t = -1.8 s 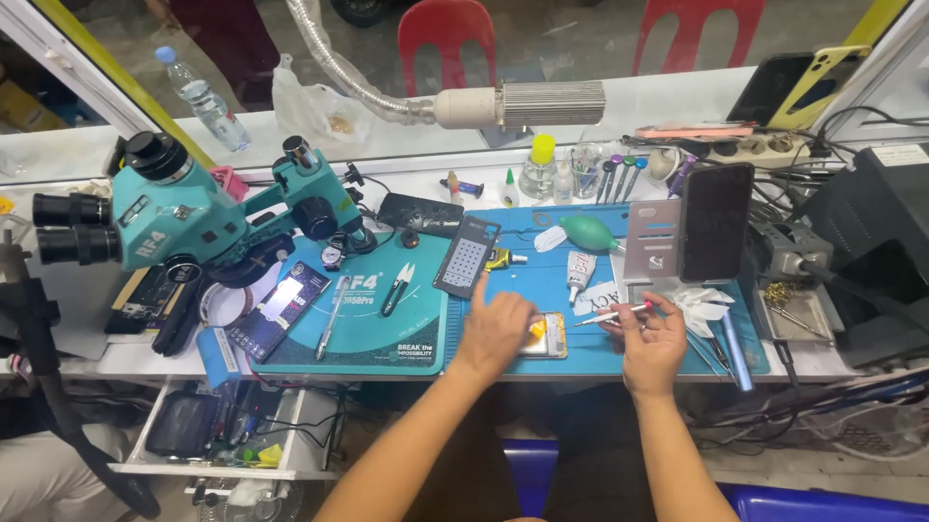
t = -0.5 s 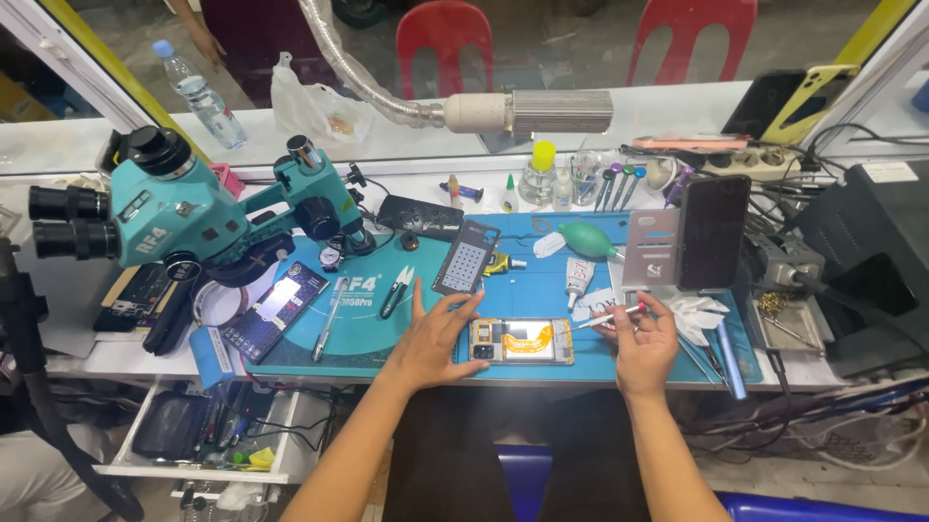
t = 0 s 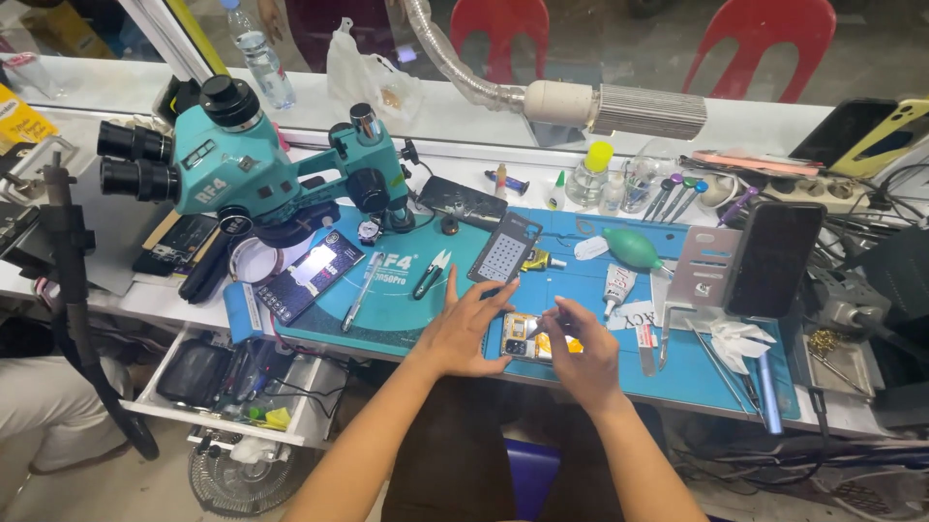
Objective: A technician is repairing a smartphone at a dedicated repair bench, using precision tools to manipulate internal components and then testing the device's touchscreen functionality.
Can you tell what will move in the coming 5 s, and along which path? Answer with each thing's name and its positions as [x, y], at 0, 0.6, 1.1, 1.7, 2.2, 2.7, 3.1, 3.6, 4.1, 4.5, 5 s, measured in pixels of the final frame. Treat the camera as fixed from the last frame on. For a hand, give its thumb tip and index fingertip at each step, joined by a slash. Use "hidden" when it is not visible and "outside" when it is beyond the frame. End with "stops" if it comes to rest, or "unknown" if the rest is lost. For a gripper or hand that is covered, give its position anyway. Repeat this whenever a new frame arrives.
silver precision screwdriver with red cap: [543, 325] [549, 327] [532, 330] [535, 326] [537, 328] [533, 331] [533, 326] [540, 326] [546, 337] [553, 335] [544, 360]
left hand: [508, 360]/[520, 279] [505, 358]/[519, 278] [516, 353]/[530, 300] [526, 344]/[523, 337] [526, 346]/[523, 342] [524, 347]/[521, 343] [520, 347]/[517, 344] [523, 347]/[522, 342] [524, 349]/[520, 344] [530, 349]/[527, 348] [482, 292]/[484, 297]
right hand: [552, 322]/[559, 300] [558, 322]/[562, 300] [526, 331]/[527, 308] [536, 325]/[534, 298] [549, 320]/[538, 296] [541, 324]/[537, 302] [542, 319]/[535, 293] [551, 322]/[554, 291] [555, 332]/[559, 305] [561, 339]/[565, 313] [531, 345]/[532, 334]

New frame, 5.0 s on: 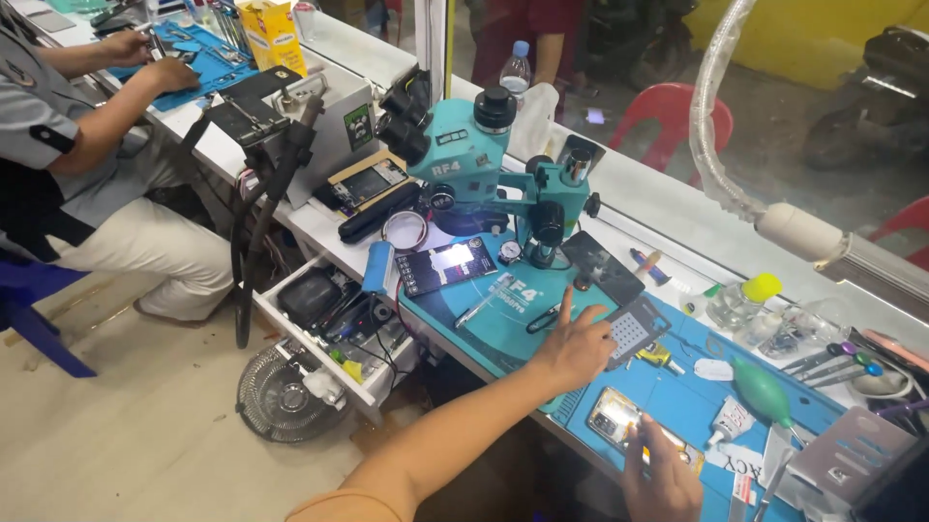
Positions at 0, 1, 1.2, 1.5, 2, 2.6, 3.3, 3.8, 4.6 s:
silver precision screwdriver with red cap: [644, 449] [659, 437] [661, 436] [648, 425] [650, 427] [645, 425] [650, 422] stops
left hand: [602, 353]/[601, 358] [613, 393]/[616, 388] [588, 398]/[597, 388] [551, 415]/[559, 379] [549, 416]/[555, 382] [548, 411]/[555, 381] [582, 428]/[602, 392] [595, 428]/[638, 379] [604, 437]/[612, 429]
right hand: [636, 428]/[646, 419] [654, 431]/[682, 422] [649, 427]/[684, 421] [635, 430]/[659, 419] [642, 435]/[652, 420] [650, 429]/[650, 411] [654, 429]/[652, 407] [649, 431]/[659, 411] [644, 428]/[665, 405]

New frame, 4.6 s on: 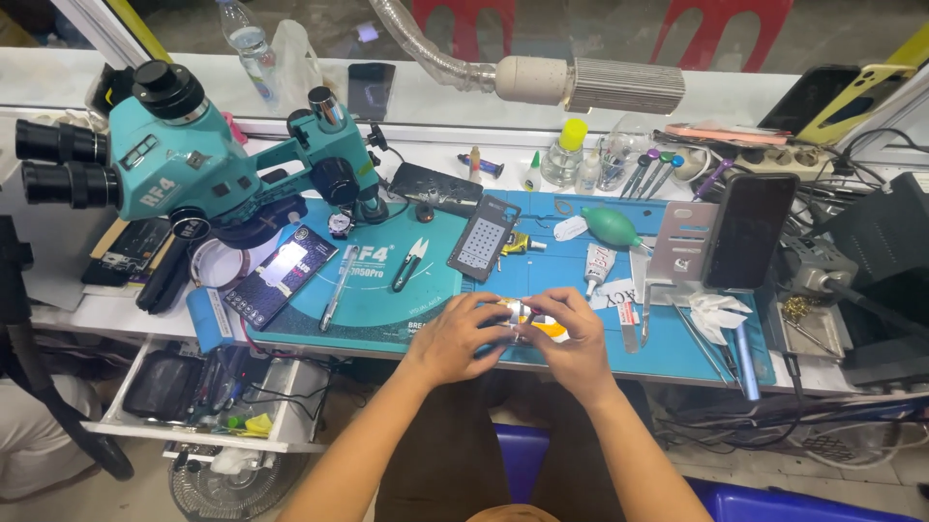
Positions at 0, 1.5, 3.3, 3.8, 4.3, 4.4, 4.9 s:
silver precision screwdriver with red cap: [521, 316] [583, 311] [520, 312] [518, 312] [511, 315] [508, 310] [499, 315]
left hand: [502, 350]/[505, 338] [517, 335]/[517, 334] unknown
right hand: [522, 326]/[525, 297] [607, 300]/[627, 282] [524, 312]/[531, 284] [523, 310]/[526, 287] [497, 315]/[499, 293] [495, 314]/[495, 291] [497, 320]/[481, 303]

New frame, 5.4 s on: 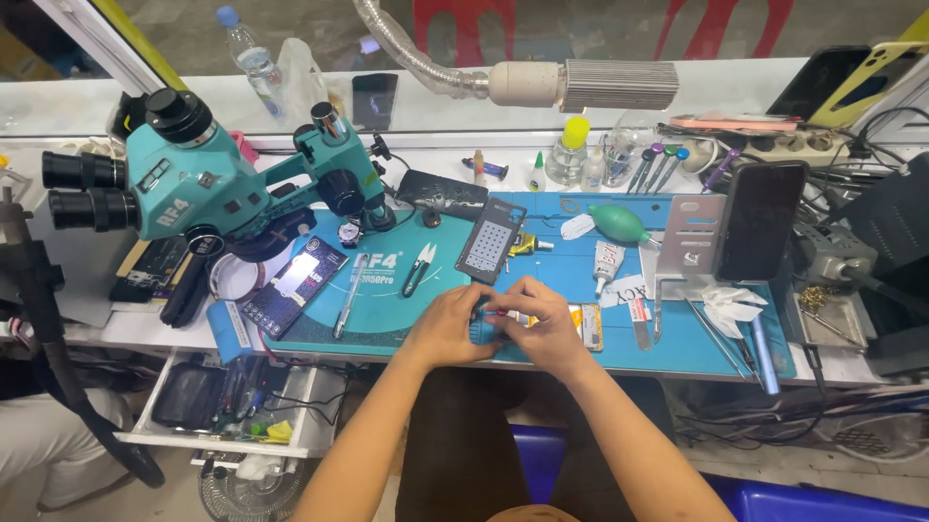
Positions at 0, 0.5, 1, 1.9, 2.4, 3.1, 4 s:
silver precision screwdriver with red cap: [496, 312] [493, 308] [504, 319] [512, 317] [598, 302] stops
left hand: [496, 353]/[489, 307] [502, 354]/[492, 315] [504, 355]/[495, 331] [505, 355]/[497, 334] [503, 351]/[498, 344] [496, 354]/[495, 350] [490, 343]/[495, 339]
right hand: [488, 320]/[481, 301] [496, 318]/[482, 301] [502, 327]/[491, 313] [516, 315]/[503, 292] [620, 297]/[632, 279] stops

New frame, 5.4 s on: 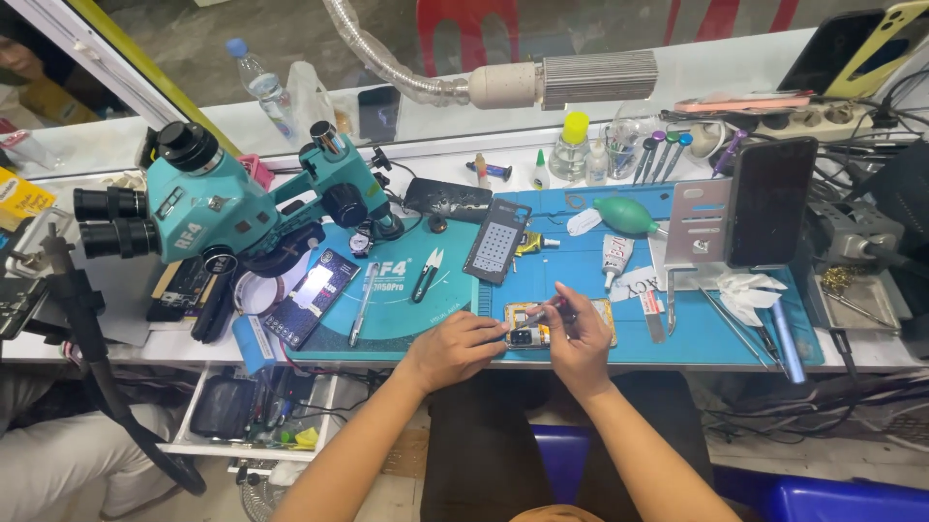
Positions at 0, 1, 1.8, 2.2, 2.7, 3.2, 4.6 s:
silver precision screwdriver with red cap: [537, 315] [503, 330] [511, 323] [523, 316] [531, 313] [545, 309] [609, 295]
left hand: [498, 353]/[502, 347] [501, 353]/[495, 349] [500, 354]/[500, 348] [498, 353]/[501, 348] [497, 353]/[502, 349] [499, 350]/[504, 339] [501, 296]/[496, 284]
right hand: [554, 307]/[561, 284] [506, 335]/[492, 320] [511, 326]/[507, 304] [522, 317]/[520, 297] [541, 308]/[540, 276] [562, 303]/[569, 273] [633, 286]/[649, 259]

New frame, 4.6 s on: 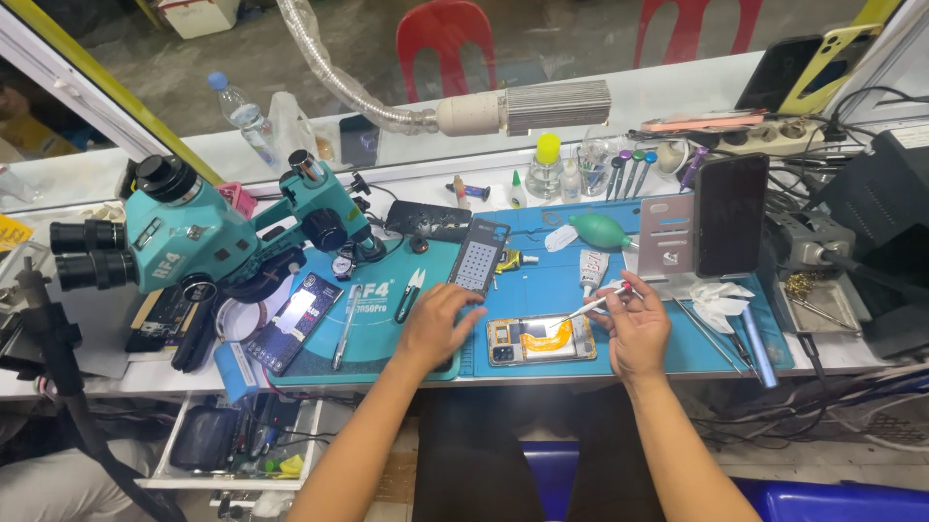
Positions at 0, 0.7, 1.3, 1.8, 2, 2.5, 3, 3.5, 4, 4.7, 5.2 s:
silver precision screwdriver with red cap: [588, 307] [503, 310] [472, 311] [488, 308] [485, 307] [489, 312] [489, 313] [486, 316] [483, 318] [618, 312] [609, 313]
left hand: [483, 313]/[477, 301] [494, 372]/[471, 332] [498, 372]/[476, 331] [497, 375]/[476, 333] [497, 372]/[476, 333] [497, 347]/[477, 337] [490, 345]/[484, 344] [485, 346]/[484, 341] [484, 343]/[483, 341] [483, 341]/[485, 335] [483, 342]/[485, 333]
right hand: [610, 297]/[625, 271] [515, 308]/[511, 284] [480, 315]/[468, 302] [486, 312]/[477, 296] [486, 313]/[470, 295] [486, 305]/[476, 285] [484, 303]/[475, 286] [477, 311]/[460, 295] [476, 314]/[461, 294] [624, 305]/[656, 286] [618, 306]/[646, 284]

